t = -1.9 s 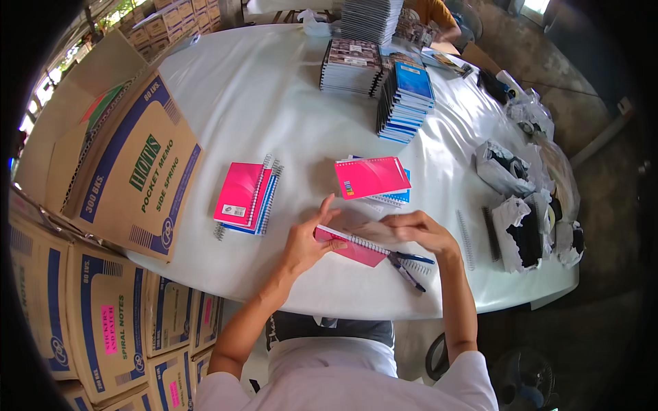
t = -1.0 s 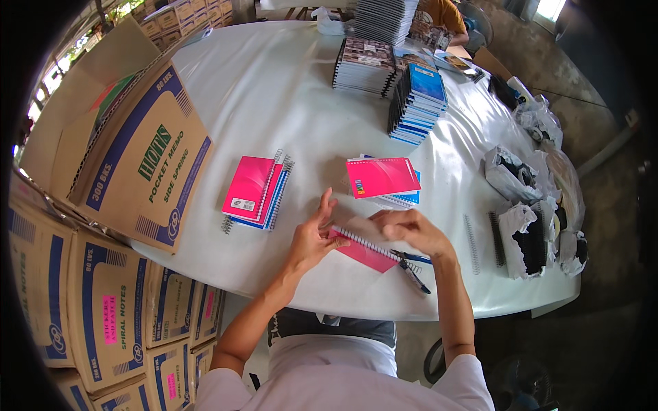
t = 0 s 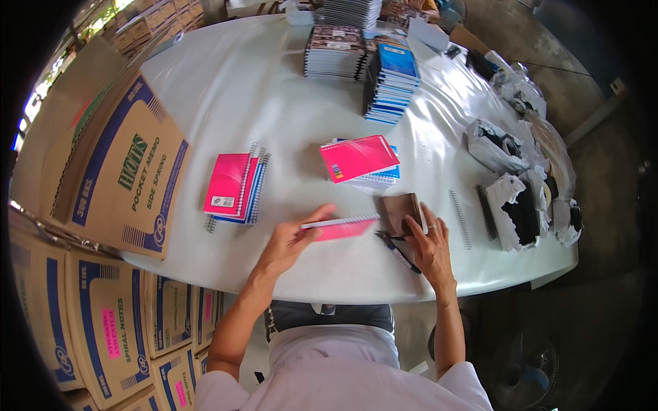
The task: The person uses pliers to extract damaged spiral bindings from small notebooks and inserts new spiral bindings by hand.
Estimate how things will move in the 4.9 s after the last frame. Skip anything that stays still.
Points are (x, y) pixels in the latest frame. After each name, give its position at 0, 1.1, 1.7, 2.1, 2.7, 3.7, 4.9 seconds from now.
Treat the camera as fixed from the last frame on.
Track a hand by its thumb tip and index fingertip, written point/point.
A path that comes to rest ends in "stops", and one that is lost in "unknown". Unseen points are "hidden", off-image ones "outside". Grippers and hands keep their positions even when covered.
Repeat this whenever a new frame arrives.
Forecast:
pink spiral notebook: (341, 228) (314, 219) (231, 165) (236, 185) (224, 185) stops
pink spiral notebook: (359, 157) (359, 157) (359, 157) (348, 146) (349, 155) (343, 212) (335, 247)
blue-handled pliers: (396, 246) (333, 264) (391, 230) stops
left hand: (324, 232)/(328, 208) (298, 245)/(311, 210) (190, 151)/(200, 136) (232, 178)/(228, 149) (295, 193)/(290, 157) (302, 201)/(312, 182) (328, 251)/(297, 196)
right hand: (403, 244)/(409, 218) (346, 269)/(334, 261) (248, 196)/(239, 169) (346, 142)/(345, 126) (342, 187)/(326, 169) (347, 257)/(362, 225) (347, 260)/(353, 249)

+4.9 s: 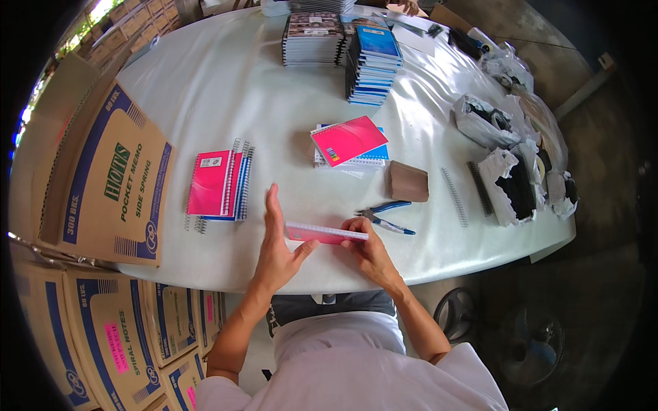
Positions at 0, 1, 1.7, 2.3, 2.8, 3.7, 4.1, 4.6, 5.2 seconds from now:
brown rubber pad: (408, 182) (408, 182) (408, 182) (408, 182) (404, 180) (362, 216) (352, 212) (360, 202) (347, 210)
wire spiral coil: (454, 196) (399, 225) (399, 230) (399, 232) (391, 244) (386, 240) (383, 235) (376, 225) (369, 229)
left hand: (321, 238)/(283, 186) (348, 234)/(359, 202) (351, 236)/(360, 204) (352, 239)/(361, 216) (355, 253)/(360, 232) (342, 243)/(342, 186) (334, 237)/(331, 184) (328, 239)/(326, 210) (324, 231)/(322, 183)
right hand: (341, 246)/(347, 234) (378, 230)/(375, 217) (376, 236)/(372, 223) (370, 239)/(370, 228) (401, 193)/(409, 182) (383, 233)/(359, 218) (375, 227)/(352, 213) (392, 217)/(365, 202) (367, 224)/(343, 210)

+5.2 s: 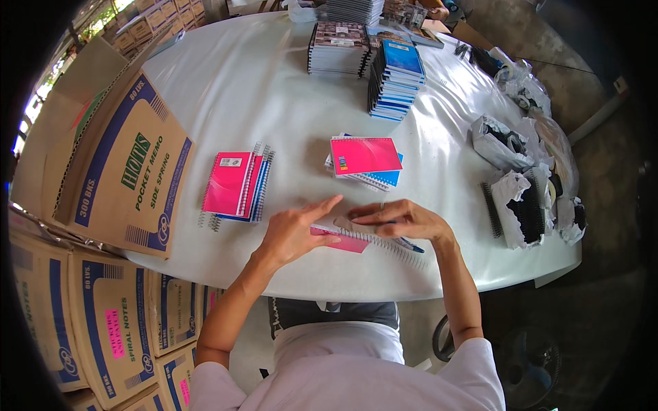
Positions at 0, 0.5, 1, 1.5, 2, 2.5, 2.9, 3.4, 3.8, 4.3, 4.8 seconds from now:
pink spiral notebook: (337, 238) (333, 242) (339, 257) (328, 254) (335, 255) (334, 251) (341, 241) (346, 240) (345, 252) (353, 254) (353, 256)
brown rubber pad: (360, 223) (353, 228) (434, 202) (433, 190) (387, 221) (349, 249) (355, 230) (352, 225) (358, 223) (372, 209) (369, 216)
wire spiral coil: (382, 244) (374, 246) (378, 268) (373, 273) (376, 267) (374, 267) (379, 248) (379, 250) (369, 238) (371, 241) (375, 245)
left hand: (337, 241)/(339, 194) (333, 243)/(337, 196) (327, 264)/(343, 244) (324, 265)/(346, 244) (331, 260)/(331, 208) (332, 257)/(320, 203) (335, 248)/(322, 191) (335, 237)/(327, 191) (334, 235)/(324, 189) (331, 245)/(328, 198) (335, 249)/(338, 219)
right hand: (380, 239)/(357, 223) (380, 243)/(354, 226) (439, 215)/(443, 206) (418, 203)/(429, 186) (400, 240)/(386, 220) (373, 255)/(349, 238) (372, 245)/(353, 228) (374, 239)/(354, 224) (376, 231)/(356, 222) (372, 239)/(376, 209) (370, 261)/(371, 219)

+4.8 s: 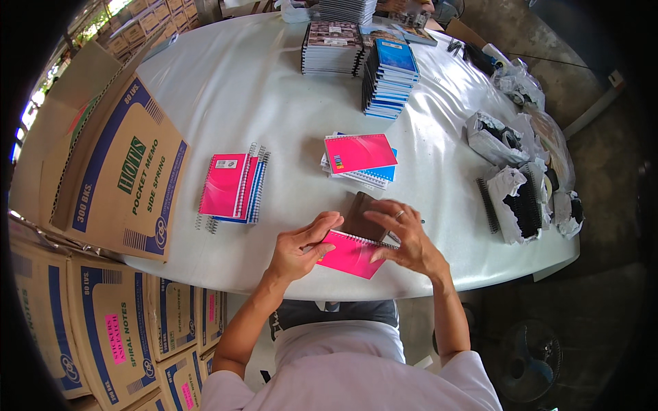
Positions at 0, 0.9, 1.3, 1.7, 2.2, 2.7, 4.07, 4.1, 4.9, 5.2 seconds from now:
pink spiral notebook: (352, 254) (343, 242) (341, 239) (345, 244) (340, 241) (337, 241) (324, 222) (324, 221) (276, 188) (227, 172)
blue-handled pliers: (394, 237) (394, 237) (394, 237) (394, 237) (394, 237) (394, 237) (392, 224) (391, 224) (376, 235) (392, 240)
wire spiral coil: (373, 242) (375, 242) (375, 246) (373, 238) (372, 250) (371, 245) (338, 222) (337, 222) (284, 191) (245, 170)
left hand: (333, 247)/(335, 217) (330, 246)/(336, 218) (331, 245)/(337, 219) (329, 246)/(336, 219) (330, 246)/(337, 220) (331, 245)/(338, 219) (325, 252)/(323, 221) (325, 251)/(323, 220) (267, 215)/(263, 182) (253, 209)/(249, 167)
right hand: (369, 259)/(369, 216) (346, 243)/(340, 219) (344, 244)/(335, 205) (346, 241)/(337, 204) (347, 244)/(330, 203) (341, 244)/(325, 208) (390, 235)/(394, 213) (389, 235)/(393, 213) (374, 246)/(370, 232) (376, 209)/(374, 184)

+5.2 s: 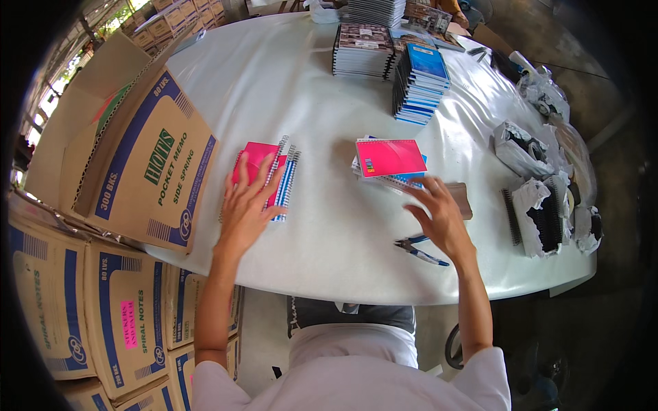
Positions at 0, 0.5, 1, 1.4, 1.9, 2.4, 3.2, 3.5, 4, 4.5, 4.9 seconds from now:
pink spiral notebook: (391, 157) (395, 154) (398, 152) (368, 215) (361, 237) (356, 246) (359, 242) (358, 242) (352, 246) (356, 248) (361, 244)
brown rubber pad: (458, 200) (458, 200) (458, 200) (458, 200) (458, 200) (458, 200) (458, 200) (458, 200) (458, 200) (416, 239) (401, 234)
wire spiral coil: hidden hidden hidden hidden hidden (508, 210) (420, 246) (426, 245) (418, 255) (412, 258) (407, 253)
left hand: (282, 207)/(280, 165) (346, 169)/(346, 140) (354, 170)/(349, 138) (353, 218)/(343, 168) (382, 247)/(387, 200) (370, 258)/(383, 234) (374, 246)/(388, 216) (379, 245)/(389, 216) (379, 257)/(390, 237) (371, 258)/(379, 213) (368, 253)/(374, 204)
right hand: (404, 214)/(403, 190) (371, 164)/(371, 148) (403, 149)/(414, 143) (377, 221)/(387, 208) (363, 246)/(374, 235) (499, 199)/(505, 195) (402, 245)/(398, 240) (401, 249)/(402, 241) (398, 253)/(400, 241) (435, 248)/(417, 234) (416, 246)/(396, 232)

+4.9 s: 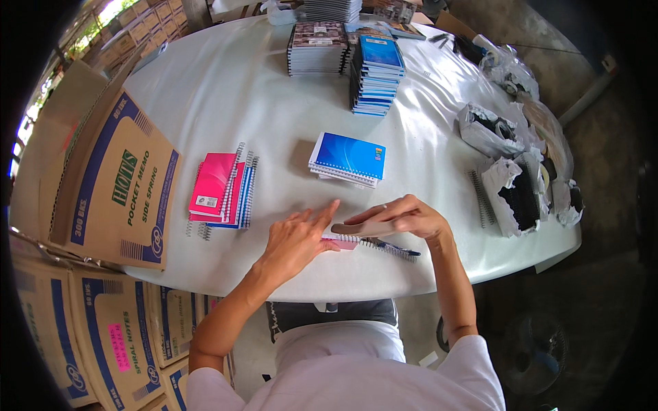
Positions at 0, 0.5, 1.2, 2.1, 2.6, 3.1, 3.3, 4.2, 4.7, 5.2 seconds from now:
pink spiral notebook: (327, 241) (328, 242) (327, 239) (332, 236) (334, 234) (339, 236) (336, 235) (254, 175) (228, 172) (225, 181)
blue-handled pliers: (392, 247) (392, 247) (392, 247) (392, 247) (392, 247) (392, 247) (400, 228) (365, 227) (387, 228) (387, 228)
brown rubber pad: (363, 227) (356, 225) (339, 228) (332, 217) (322, 217) (427, 203) stops
wire spiral coil: (375, 246) (377, 246) (366, 242) (347, 237) (344, 234) (346, 223) (343, 221) (264, 174) (207, 174) (207, 189)
left hand: (335, 250)/(335, 199) (327, 246)/(324, 208) (329, 242)/(315, 181) (322, 237)/(288, 183) (315, 234)/(293, 188) (320, 238)/(326, 215) (321, 236)/(323, 215) (251, 202)/(245, 165) (177, 157)/(194, 130) (215, 183)/(208, 160)
right hand: (381, 238)/(359, 226) (380, 230)/(361, 222) (366, 237)/(344, 226) (343, 230)/(332, 218) (338, 225)/(326, 211) (396, 254)/(394, 227) (403, 240)/(404, 218) (362, 237)/(359, 224) (247, 193)/(230, 163) (386, 152)/(401, 153)

